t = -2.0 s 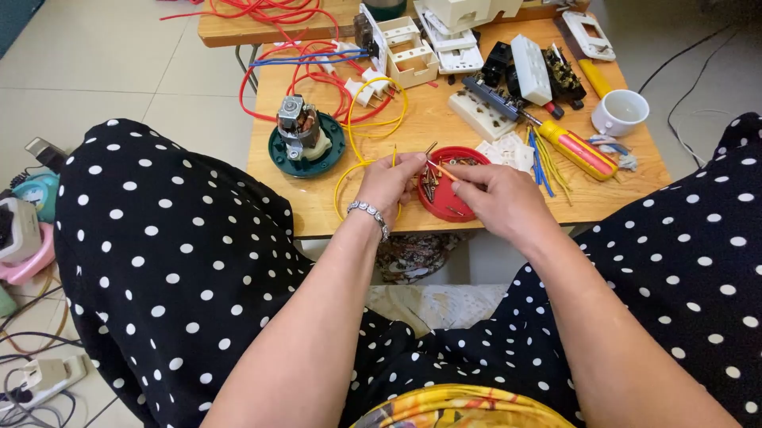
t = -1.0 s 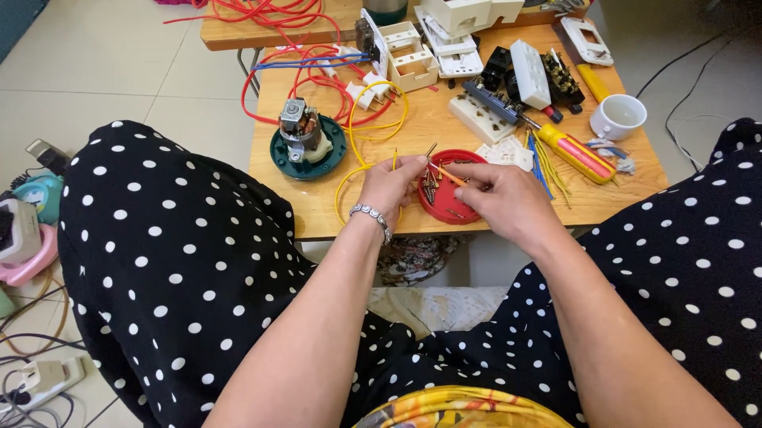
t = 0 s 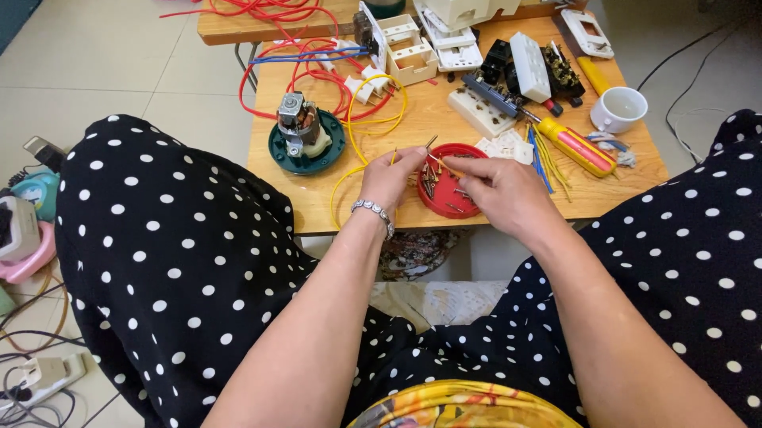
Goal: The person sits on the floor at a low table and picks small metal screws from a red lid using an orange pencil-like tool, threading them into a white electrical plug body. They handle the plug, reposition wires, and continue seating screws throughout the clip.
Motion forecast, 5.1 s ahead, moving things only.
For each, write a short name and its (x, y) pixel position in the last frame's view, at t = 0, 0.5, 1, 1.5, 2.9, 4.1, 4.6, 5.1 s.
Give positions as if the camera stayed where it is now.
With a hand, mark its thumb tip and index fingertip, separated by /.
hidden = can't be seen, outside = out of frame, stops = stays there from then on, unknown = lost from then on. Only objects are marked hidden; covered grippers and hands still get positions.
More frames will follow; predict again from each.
small orange screwdriver: (450, 170) (460, 175) (454, 172) (455, 174) (452, 169) (480, 158) stops
small metal plug pin: (431, 143) (434, 144) (435, 146) (436, 148) (441, 148) (448, 163) stops
left hand: (432, 152)/(425, 155) (433, 153)/(426, 155) (431, 157)/(425, 156) (436, 157)/(429, 157) (436, 158)/(433, 157) (437, 168)/(438, 166) (444, 169)/(440, 166) (442, 164)/(437, 163)
right hand: (469, 187)/(448, 165) (465, 194)/(456, 167) (467, 187)/(467, 182) (464, 190)/(466, 179) (467, 180)/(458, 189) (464, 170)/(463, 168) stops

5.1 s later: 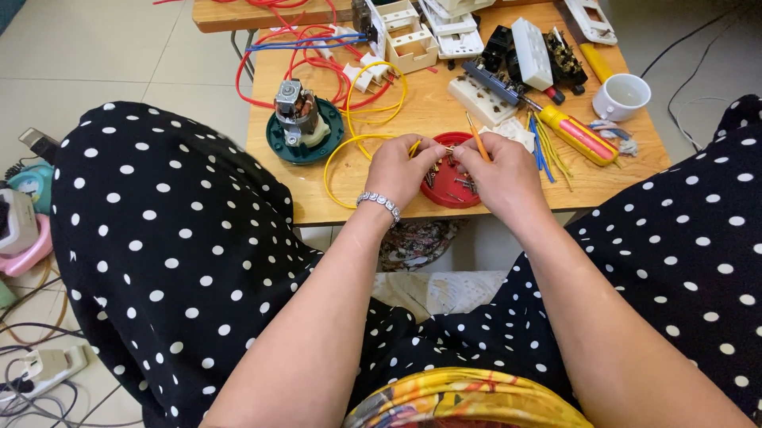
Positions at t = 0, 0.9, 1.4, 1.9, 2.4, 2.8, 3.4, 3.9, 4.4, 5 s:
small orange screwdriver: (480, 144) (477, 145) (478, 146) (477, 143) (478, 144) (477, 144) (476, 145) (475, 146) (490, 142) (465, 157)
left hand: (440, 153)/(436, 153) (437, 149)/(435, 151) (439, 146)/(436, 152) (437, 152)/(434, 153) (439, 152)/(435, 153) (439, 152)/(433, 153) (439, 149)/(435, 156) (439, 150)/(434, 154) (441, 158)/(439, 156) (397, 150)/(397, 128)

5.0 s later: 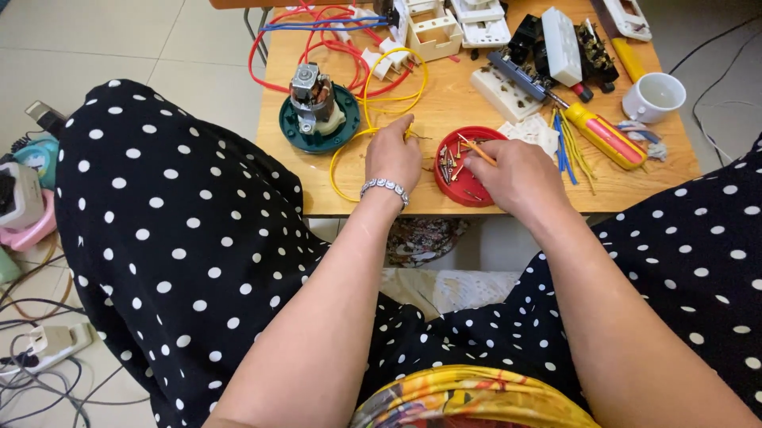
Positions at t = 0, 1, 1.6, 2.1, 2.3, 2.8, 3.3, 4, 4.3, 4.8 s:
small orange screwdriver: (481, 152) (493, 144) (494, 140) (499, 138) (507, 132) (513, 144) (511, 156) (484, 154) (483, 153) (469, 153)
yellow wire: (369, 128) (410, 131) stops
white plug with red cord: (394, 52) (394, 52) (394, 52) (423, 53) (446, 89) (456, 102) (471, 90) (453, 76) (457, 85) (436, 116)
left hand: (410, 142)/(411, 119) (400, 111)/(376, 59) (367, 64)/(350, 44) (397, 101)/(409, 79) (397, 131)/(418, 122) (384, 134)/(403, 141) (383, 132)/(409, 109) (433, 93)/(435, 84) (470, 109)/(436, 64) (437, 123)/(428, 89)
right hand: (475, 160)/(471, 164) (481, 158)/(478, 155) (483, 153)/(475, 146) (485, 148)/(476, 143) (492, 143)/(484, 134) (488, 160)/(476, 157) (474, 132)/(467, 134) (446, 156)/(444, 146) (447, 154)/(446, 159) (433, 171)/(430, 165)

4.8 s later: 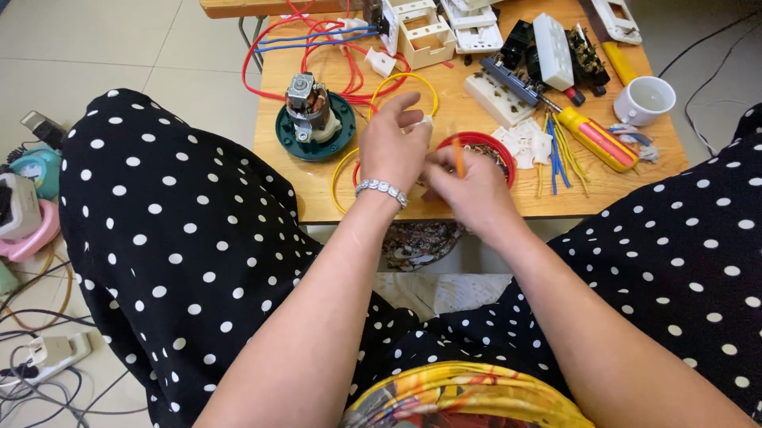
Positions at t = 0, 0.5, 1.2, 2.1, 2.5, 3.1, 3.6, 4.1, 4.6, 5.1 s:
small orange screwdriver: (458, 159) (508, 144) (536, 130) (495, 144) (472, 145) (450, 152) (449, 153) (453, 154) stops
white plug with red cord: (426, 122) (454, 133) (485, 127) (440, 142) (425, 127) (426, 126) (430, 126) (435, 130) stops
left hand: (426, 130)/(417, 96) (443, 122)/(443, 105) (442, 141)/(448, 127) (445, 155)/(438, 140) (418, 128)/(414, 128) (420, 125)/(416, 129) (426, 131)/(419, 131) (435, 139)/(428, 134) stops
right hand: (423, 178)/(420, 172) (464, 140)/(472, 122) (501, 123)/(513, 116) (464, 156)/(476, 131) (477, 172)/(470, 140) (463, 173)/(458, 156) (464, 175)/(461, 158) (463, 166)/(462, 156) (464, 167)/(464, 157) (461, 172)/(458, 159)

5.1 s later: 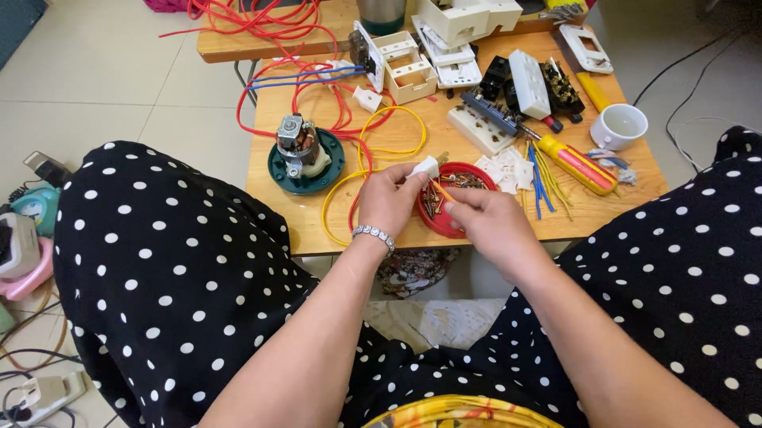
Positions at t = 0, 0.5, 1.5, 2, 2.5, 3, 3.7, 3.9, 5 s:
small orange screwdriver: (444, 193) (442, 192) (447, 194) (447, 191) (452, 195) (454, 194) (462, 196) (459, 191) (470, 198)
white plug with red cord: (426, 169) (427, 170) (426, 170) (425, 169) (427, 167) (434, 168) (436, 168) (438, 168) (444, 177)
left hand: (425, 178)/(420, 171) (425, 178)/(419, 171) (426, 177)/(419, 168) (427, 176)/(418, 166) (428, 176)/(419, 165) (429, 176)/(427, 168) (433, 180)/(432, 170) (433, 180)/(433, 171) (440, 184)/(436, 179)
right hand: (450, 210)/(447, 196) (447, 203)/(448, 194) (464, 210)/(452, 191) (457, 206)/(456, 195) (458, 217)/(457, 188) (459, 216)/(463, 192) (473, 196)/(465, 193) (465, 209)/(467, 192) (474, 222)/(471, 196)

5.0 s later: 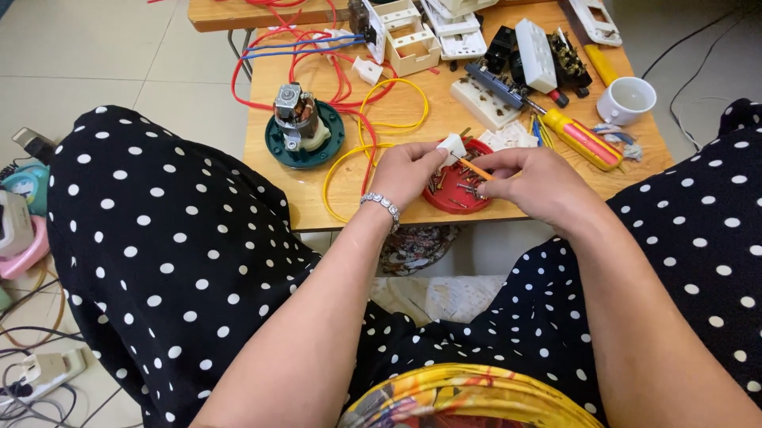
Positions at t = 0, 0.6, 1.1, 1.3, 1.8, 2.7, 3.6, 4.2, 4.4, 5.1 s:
small orange screwdriver: (477, 170) (474, 170) (472, 175) (476, 170) (475, 171) (474, 172) (470, 171) (469, 175) (468, 173) (490, 132)
white plug with red cord: (451, 149) (450, 153) (444, 161) (446, 157) (450, 158) (446, 153) (443, 154) (437, 151) (435, 149) (456, 140)
left hand: (447, 156)/(442, 152) (444, 154)/(435, 159) (438, 162)/(431, 165) (441, 160)/(436, 162) (446, 161)/(440, 160) (444, 162)/(439, 155) (439, 161)/(434, 155) (433, 166)/(436, 142) (433, 163)/(433, 139) (461, 151)/(448, 129)
right hand: (481, 195)/(478, 169) (486, 188)/(482, 172) (490, 195)/(479, 174) (485, 187)/(473, 169) (491, 183)/(479, 165) (488, 190)/(484, 175) (481, 194)/(473, 173) (485, 191)/(479, 176) (487, 190)/(480, 175) (465, 136)/(468, 142)

